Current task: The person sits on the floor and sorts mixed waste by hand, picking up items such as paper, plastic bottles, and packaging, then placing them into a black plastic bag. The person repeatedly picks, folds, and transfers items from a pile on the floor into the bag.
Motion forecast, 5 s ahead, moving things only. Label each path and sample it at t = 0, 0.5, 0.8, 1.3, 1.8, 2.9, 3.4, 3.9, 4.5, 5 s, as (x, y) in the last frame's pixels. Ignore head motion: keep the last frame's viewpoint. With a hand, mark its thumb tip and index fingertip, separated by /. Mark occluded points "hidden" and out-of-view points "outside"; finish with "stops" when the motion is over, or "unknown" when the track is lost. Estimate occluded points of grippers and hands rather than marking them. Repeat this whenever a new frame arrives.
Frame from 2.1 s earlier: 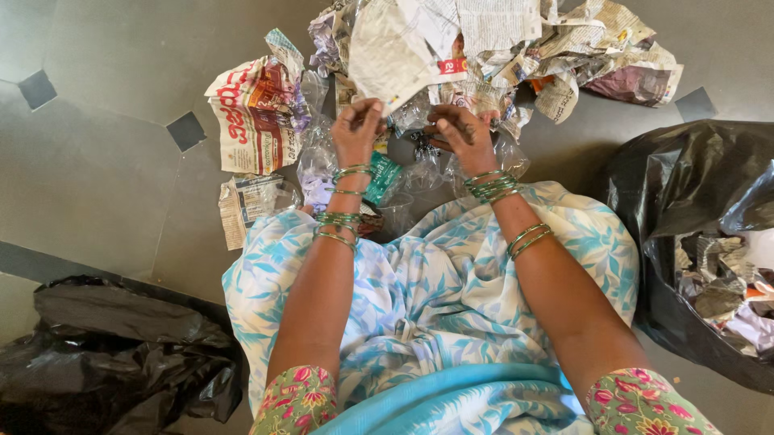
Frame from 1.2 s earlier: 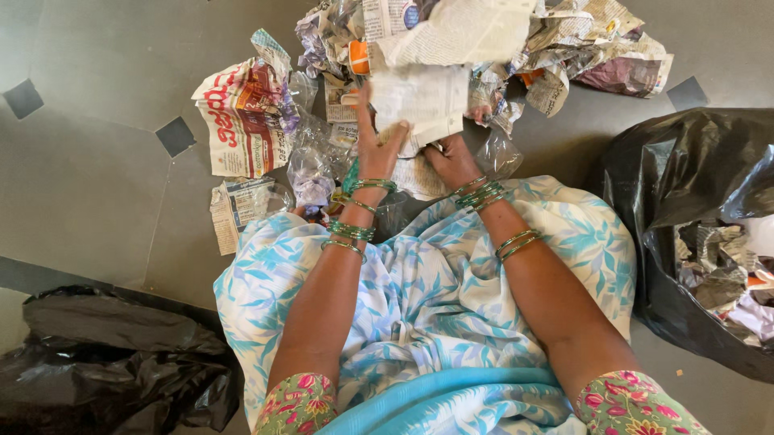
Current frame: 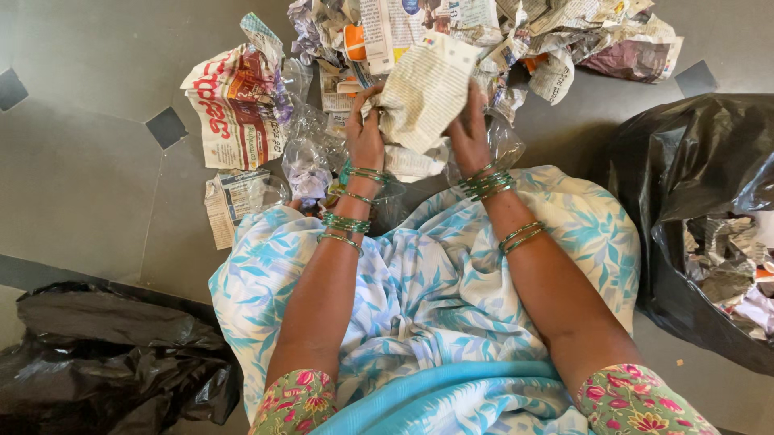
white printed newspaper piece: (426, 97) (402, 107) (413, 105) (410, 147) (431, 139) (648, 240) outside hidden hidden hidden
black plastic bag filled with paper: (700, 224) (700, 224) (700, 224) (700, 224) (700, 224) (700, 224) outside (755, 206) (734, 191) (760, 203)
left hand: (377, 106)/(380, 88) (398, 123)/(418, 120) (406, 119)/(418, 114) (385, 122)/(407, 119) (414, 130)/(432, 118) (629, 208)/(656, 188) (683, 280)/(707, 277) (685, 291)/(687, 293) (679, 282)/(689, 282) (662, 278)/(686, 273)
right hand: (449, 107)/(470, 72) (403, 136)/(416, 134) (415, 134)/(427, 137) (396, 145)/(404, 127) (429, 122)/(429, 104) (710, 200)/(659, 221) outside (662, 251)/(671, 182) (642, 241)/(644, 207) (666, 240)/(690, 179)

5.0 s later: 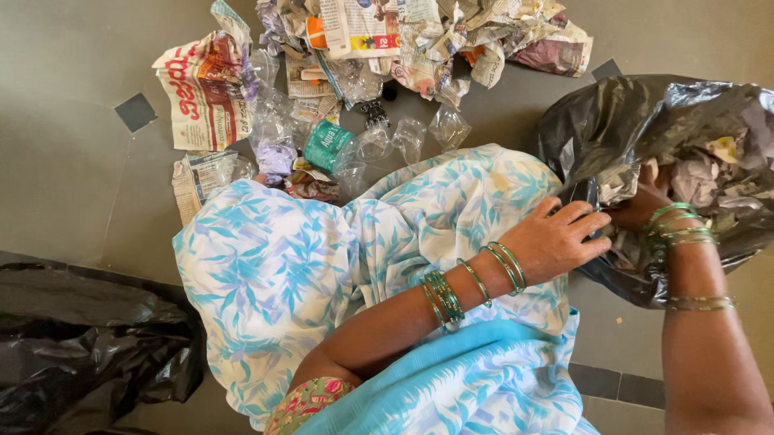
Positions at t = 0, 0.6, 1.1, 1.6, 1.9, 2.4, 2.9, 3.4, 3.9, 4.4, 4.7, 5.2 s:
newspaper sheet with red and yellow adverts: (360, 27) (360, 27) (360, 27) (360, 27) (360, 27) (363, 10) (368, 78) (364, 69) (358, 69) stops
black plastic bag filled with paper: (663, 184) (659, 181) (616, 183) stops
left hand: (582, 250)/(601, 243) (570, 243)/(583, 234) (477, 172)/(481, 139) (366, 101)/(347, 64) (351, 61)/(323, 5) (338, 48)/(328, 36) (351, 134)/(344, 141) (349, 126)/(361, 137) (357, 126)/(361, 127) (356, 124)/(358, 123) (364, 126)/(359, 125) (358, 119)/(357, 121)
right hand: (594, 223)/(612, 168) (607, 222)/(630, 155) (435, 157)/(430, 139) (416, 95)/(408, 92) (410, 104)/(404, 100) (407, 107)/(403, 100) (379, 130)/(380, 113) (365, 142)/(366, 116) (358, 151)/(361, 114) (369, 132)/(366, 118) (376, 123)/(371, 121) (377, 120)/(371, 116)

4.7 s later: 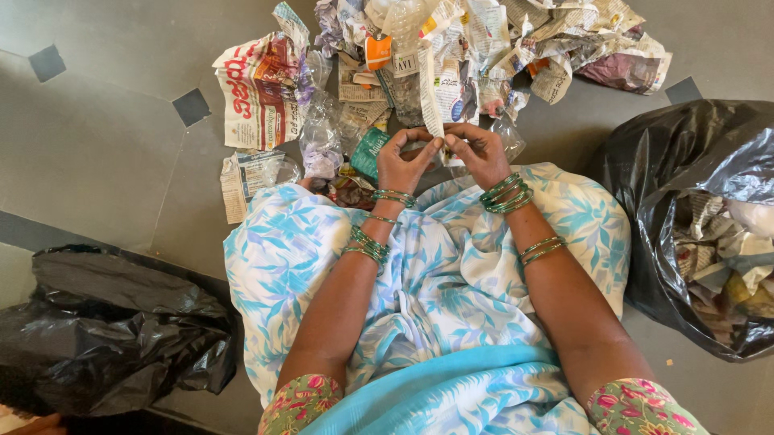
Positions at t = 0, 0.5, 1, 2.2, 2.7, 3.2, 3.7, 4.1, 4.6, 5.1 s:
newspaper sheet with red and yellow adverts: (443, 82) (443, 85) (446, 83) (431, 93) (436, 90) (444, 163) (484, 167) (469, 142) (451, 162) (466, 179)
left hand: (437, 141)/(431, 139) (433, 134)/(429, 135) (435, 136)/(431, 139) (347, 123)/(355, 107) (360, 128)/(365, 115) (390, 132)/(385, 136) (464, 199)/(457, 171) (425, 155)/(423, 137) (421, 154)/(430, 141) (436, 147)/(448, 140)
right hand: (450, 139)/(442, 135) (450, 135)/(442, 130) (441, 146)/(440, 141) (554, 90)/(538, 86) (525, 114)/(511, 99) (518, 123)/(512, 126) (511, 128)/(528, 131) (510, 125)/(527, 125) (473, 143)/(473, 113) (492, 129)/(485, 144)

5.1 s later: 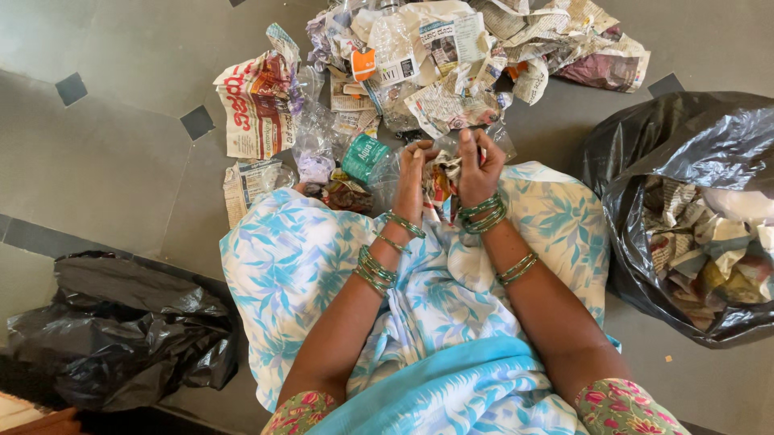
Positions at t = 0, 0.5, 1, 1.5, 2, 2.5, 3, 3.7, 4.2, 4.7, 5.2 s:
newspaper sheet with red and yellow adverts: (444, 181) (420, 177) (393, 173) (410, 171) (410, 166) (405, 169) (403, 159) outside (743, 240) (713, 226) (659, 200)
black plastic bag filled with paper: (687, 215) (687, 215) (687, 215) (687, 215) (687, 215) (687, 215) (687, 215) (687, 215) (738, 216) (736, 211) (707, 205)
left hand: (415, 152)/(428, 145) (379, 155)/(427, 150) (383, 169)/(396, 149) (390, 168)/(421, 161) (401, 161)/(417, 149) (394, 152)/(408, 154) (376, 146)/(398, 129) (613, 204)/(626, 172) (631, 221)/(623, 166) (649, 234)/(667, 133) (632, 221)/(654, 125)
right hand: (467, 133)/(461, 148) (440, 154)/(441, 159) (375, 216)/(370, 189) (407, 158)/(411, 155) (403, 160)/(407, 157) (396, 171)/(398, 161) (395, 177)/(415, 133) (709, 197)/outside (719, 257)/(770, 207) (676, 237)/(735, 150) (651, 220)/(676, 165)

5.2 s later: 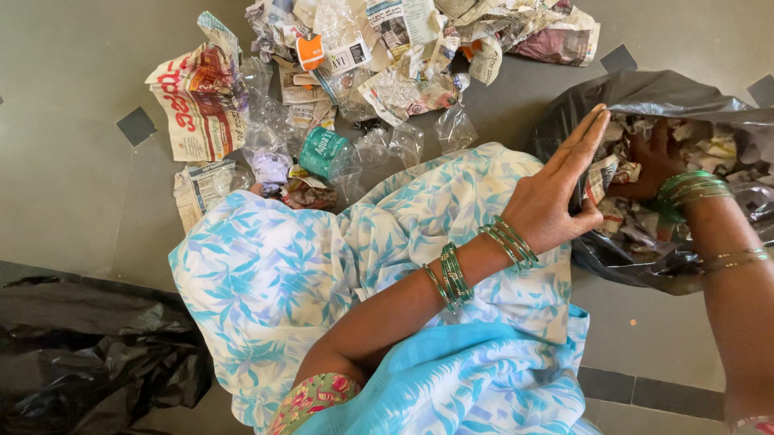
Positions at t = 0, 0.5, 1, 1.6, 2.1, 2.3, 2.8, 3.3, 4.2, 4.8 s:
newspaper sheet with red and yellow adverts: (614, 181) (605, 178) (623, 213) stops
crumpled newspaper piece with pink patches: (406, 92) (406, 92) (406, 92) (406, 92) (406, 92) (406, 92) (408, 89) (410, 82) (353, 124) (391, 143)
black plastic bag filled with paper: (663, 179) (663, 177) (674, 180) (673, 178) (620, 192) stops
left hand: (587, 209)/(602, 109) (584, 206)/(593, 106) (586, 202)/(587, 106) (592, 221)/(596, 124) (550, 198)/(541, 117) (497, 160)/(475, 97) (407, 121)/(387, 86) (392, 113)/(379, 90) (325, 113)/(328, 102) (366, 123)/(380, 110)
right hand: (612, 196)/(633, 138) (603, 200)/(625, 134) (643, 203)/(679, 149) (690, 90)/(764, 41) unknown

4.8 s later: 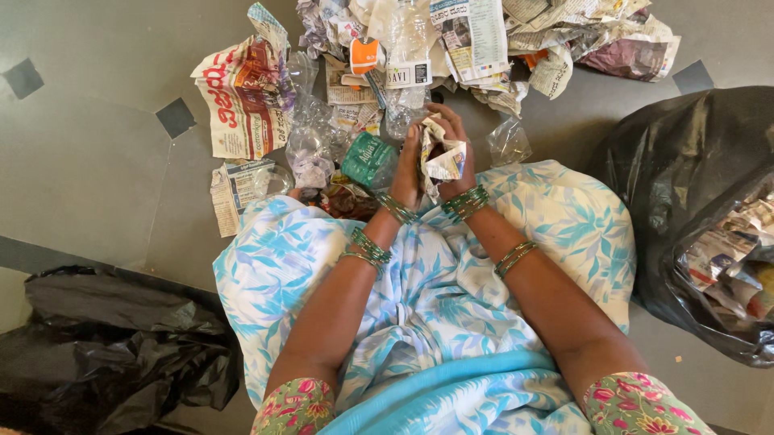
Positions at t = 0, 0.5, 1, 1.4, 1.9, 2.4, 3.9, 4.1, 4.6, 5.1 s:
crumpled newspaper piece with pink patches: (440, 155) (410, 143) (412, 153) (412, 156) (403, 157) (420, 155) (709, 215) (685, 209) (710, 202) (741, 193)
black plastic bag filled with paper: (699, 222) (699, 222) (699, 222) (699, 222) (699, 222) (699, 222) outside (756, 196) (754, 199) (762, 210)
left hand: (416, 134)/(429, 121) (405, 131)/(412, 122) (402, 132)/(423, 127) (402, 131)/(424, 128) (381, 129)/(413, 119) (404, 138)/(435, 138) (672, 234)/(704, 156) (670, 240)/(693, 157) (679, 239)/(712, 144) (737, 314)/(772, 301)
right hand: (431, 137)/(429, 117) (428, 154)/(420, 113) (419, 139)/(413, 116) (410, 153)/(403, 126) (400, 164)/(396, 132) (422, 146)/(423, 148) (673, 246)/(713, 164) (654, 243)/(682, 166) (645, 240)/(682, 161) (727, 245)/outside

